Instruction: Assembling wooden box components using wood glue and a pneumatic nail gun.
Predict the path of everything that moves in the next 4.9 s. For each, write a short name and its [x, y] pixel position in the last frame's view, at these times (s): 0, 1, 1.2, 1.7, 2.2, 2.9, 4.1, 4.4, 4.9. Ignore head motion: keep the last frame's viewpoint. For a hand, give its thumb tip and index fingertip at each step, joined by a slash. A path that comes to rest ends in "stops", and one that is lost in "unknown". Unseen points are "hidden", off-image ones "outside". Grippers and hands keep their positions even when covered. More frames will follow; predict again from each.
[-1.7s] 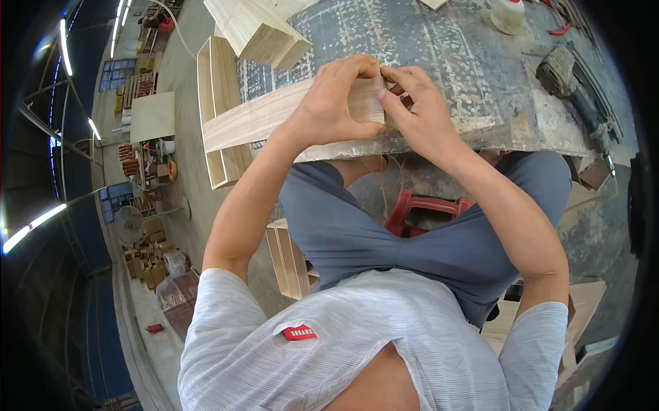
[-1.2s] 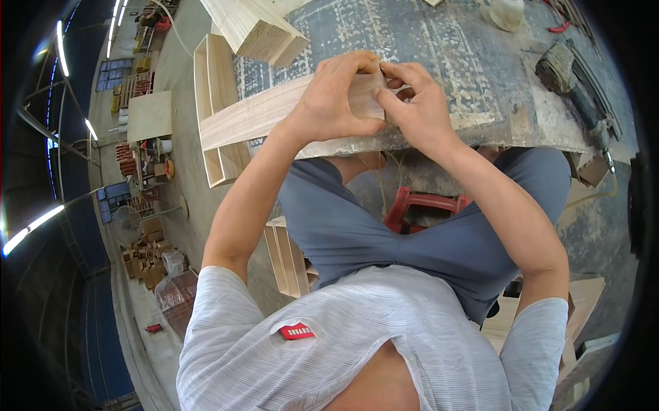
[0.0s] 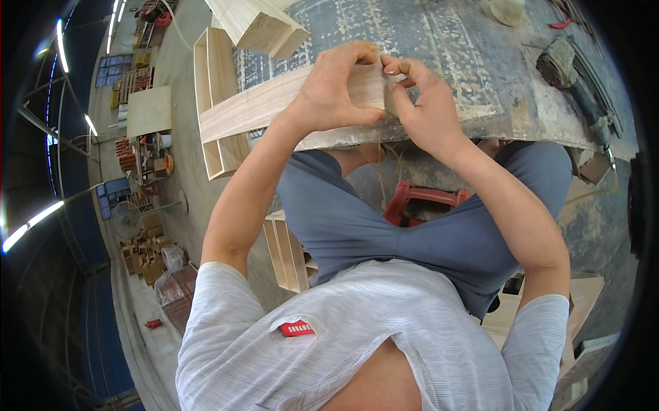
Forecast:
long light wooden plank: [284, 99] [280, 103] [280, 102] [275, 104] [271, 103] stops
small square wooden end panel: [389, 88] [390, 84] [390, 85] [383, 85] [387, 76] stops
pneumatic nail gun: [577, 82] [577, 82] [577, 82] [577, 82] [571, 73] [413, 27] [405, 27] [411, 34] [398, 50]
left hand: [376, 113]/[372, 61] [375, 110]/[368, 63] [377, 112]/[368, 64] [371, 109]/[362, 62] [385, 104]/[374, 60] [388, 102]/[378, 61] stops
right hand: [394, 87]/[389, 73] [397, 139]/[395, 118] [405, 122]/[407, 105] [497, 84]/[500, 66] [578, 91]/[583, 64] [435, 41]/[432, 33] [427, 41]/[424, 34] [436, 52]/[432, 45] [424, 66]/[421, 59]

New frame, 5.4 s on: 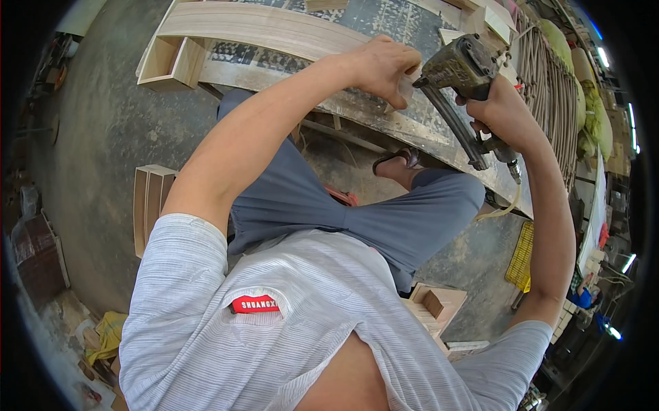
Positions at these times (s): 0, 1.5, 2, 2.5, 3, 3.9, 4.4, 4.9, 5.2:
long light wooden plank: [290, 33] [294, 34] [296, 33] [296, 33] [296, 33] [291, 35] outside hidden outside
small square wooden end panel: [409, 85] [412, 85] [411, 85] [411, 85] [412, 85] [409, 87] [494, 8] hidden hidden
pneumatic nail gun: [468, 88] [472, 106] [467, 104] [467, 105] [470, 109] [490, 152] [491, 153] [495, 161] [495, 161]
left hand: [399, 101]/[406, 72] [399, 97]/[404, 71] [396, 102]/[403, 72] [397, 100]/[405, 72] [397, 100]/[405, 71] [396, 103]/[426, 68] unknown
right hand: [469, 106]/[464, 100] [474, 122]/[472, 117] [468, 123]/[463, 111] [466, 124]/[461, 113] [469, 124]/[464, 114] [494, 159]/[503, 138] [493, 166]/[503, 136] [400, 152]/[394, 128] [439, 153]/[433, 122]

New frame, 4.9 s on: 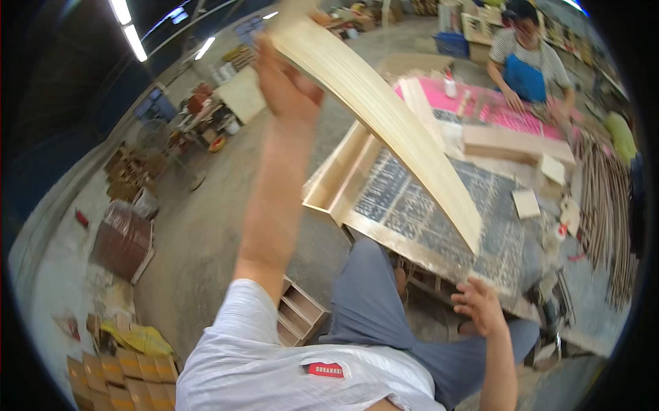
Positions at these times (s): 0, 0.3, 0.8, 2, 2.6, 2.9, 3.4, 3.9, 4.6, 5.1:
long light wooden plank: [396, 123] [399, 179] [438, 233] stops
small square wooden end panel: [295, 12] [314, 72] [339, 161] [365, 190] stops
small square wooden end panel: [526, 203] [526, 203] [526, 203] [526, 203] [526, 203] [526, 203] [526, 203] [526, 203] [530, 212] [480, 227]
left hand: [256, 36]/[295, 16] [272, 110]/[313, 82] [329, 181]/[342, 172] [366, 232]/[360, 224] [436, 301]/[438, 299] [430, 305]/[428, 303] [440, 295]/[443, 285] [520, 227]/[521, 193] [523, 242]/[529, 189] [465, 241]/[497, 206]
right hand: [466, 295]/[467, 280] [494, 295]/[494, 272] [504, 287]/[508, 271] [506, 289]/[508, 291] [443, 308]/[441, 321] [444, 308]/[441, 316] [435, 313]/[440, 319] [433, 311]/[428, 308] [436, 315]/[434, 309] [436, 317]/[439, 308]

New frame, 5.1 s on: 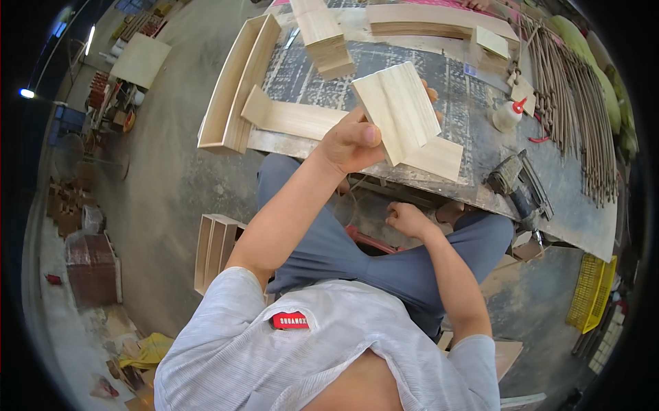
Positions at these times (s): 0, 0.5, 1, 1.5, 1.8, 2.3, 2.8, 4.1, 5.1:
long light wooden plank: [345, 132] [345, 132] [345, 132] [356, 128] [349, 128] [356, 124] [361, 121] [364, 125] [382, 116]
small square wooden end panel: [256, 106] [256, 106] [256, 106] [258, 108] [253, 102] [259, 88] [259, 82] hidden hidden
small square wooden end panel: [397, 111] [417, 158] [416, 185] [463, 212] [459, 201] [473, 194] [489, 185] [482, 176] [457, 145]
left hand: [377, 136]/[420, 79] [411, 204]/[417, 131] [399, 231]/[419, 158] [385, 163]/[394, 126] [380, 160]/[397, 130] [390, 146]/[391, 140] [387, 140]/[404, 135] [431, 181]/[455, 140] [438, 161]/[467, 114]
right hand: [387, 223]/[388, 212] [430, 207]/[442, 159] [399, 216]/[429, 160] [458, 231]/[477, 185] [454, 218]/[474, 173] [469, 213]/[489, 168] [489, 200]/[504, 161] [468, 195]/[494, 155] [446, 170]/[463, 128]

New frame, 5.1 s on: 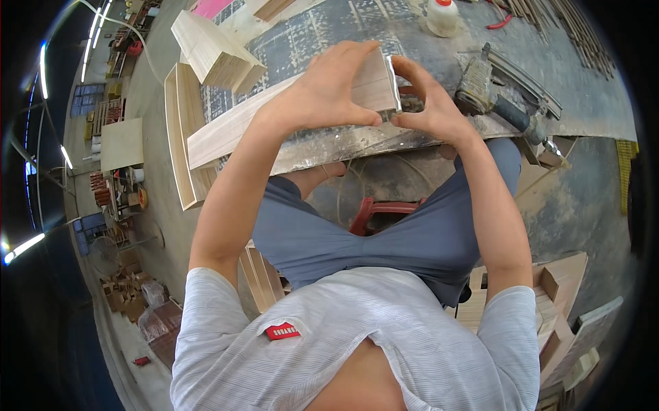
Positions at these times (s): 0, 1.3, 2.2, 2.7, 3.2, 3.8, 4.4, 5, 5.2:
long light wooden plank: [280, 111] [297, 101] [296, 102] [296, 103] [296, 104] [296, 101] [301, 102] stops

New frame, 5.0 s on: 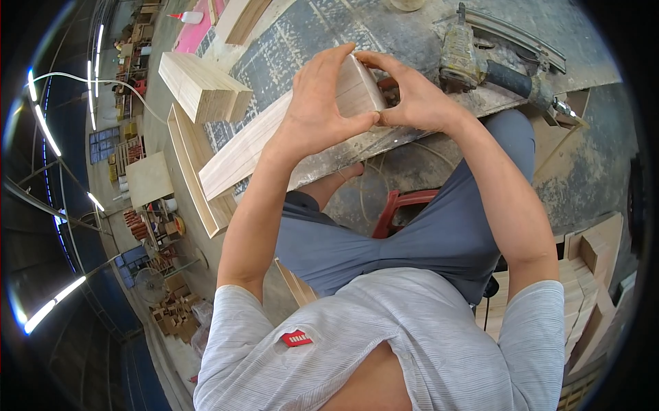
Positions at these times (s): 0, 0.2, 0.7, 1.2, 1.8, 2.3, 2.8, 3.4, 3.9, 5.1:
long light wooden plank: [280, 125] [281, 124] [280, 125] [279, 124] [282, 122] [280, 126] [278, 126] [282, 122] [282, 119] [268, 133]
left hand: [370, 118]/[350, 46] [368, 117]/[348, 45] [368, 117]/[347, 46] [366, 115]/[347, 49] [365, 117]/[343, 58] [367, 117]/[346, 60] [366, 115]/[346, 60] [371, 118]/[347, 61] [361, 122]/[341, 65] [377, 113]/[351, 64]
right hand: [375, 117]/[358, 55] [375, 118]/[358, 55] [377, 118]/[358, 54] [379, 120]/[359, 54] [390, 94]/[361, 51] [393, 107]/[367, 66] [401, 137]/[384, 100] [398, 107]/[397, 104] [411, 92]/[406, 99] [414, 100]/[413, 98]

